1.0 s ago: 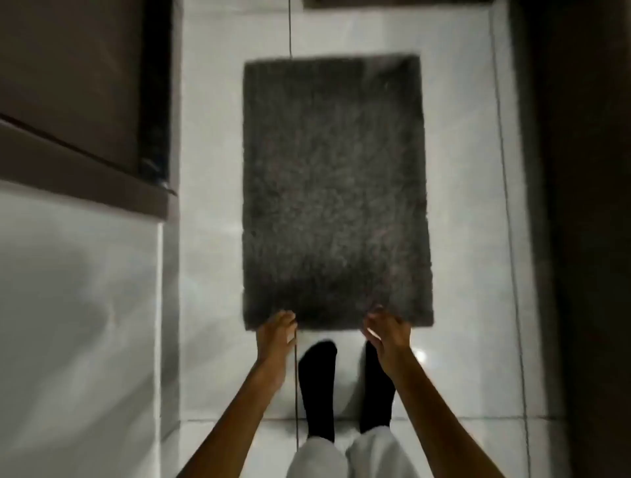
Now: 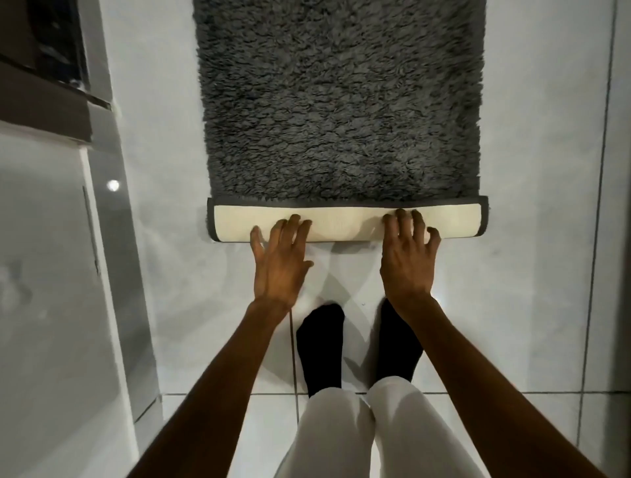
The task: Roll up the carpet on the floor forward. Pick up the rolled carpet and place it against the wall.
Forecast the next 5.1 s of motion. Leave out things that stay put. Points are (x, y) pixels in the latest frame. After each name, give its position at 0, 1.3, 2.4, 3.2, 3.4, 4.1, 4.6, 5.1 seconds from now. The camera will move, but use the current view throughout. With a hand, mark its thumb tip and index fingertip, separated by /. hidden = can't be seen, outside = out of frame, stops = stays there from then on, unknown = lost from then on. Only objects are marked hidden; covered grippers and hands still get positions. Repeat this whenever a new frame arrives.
gray shaggy carpet with cream backing: (343, 128) outside outside outside outside hidden outside hidden
left hand: (307, 260)/(300, 222) (337, 114)/(315, 67) outside outside outside unknown
right hand: (399, 253)/(396, 219) (341, 55)/(364, 16) outside outside outside unknown

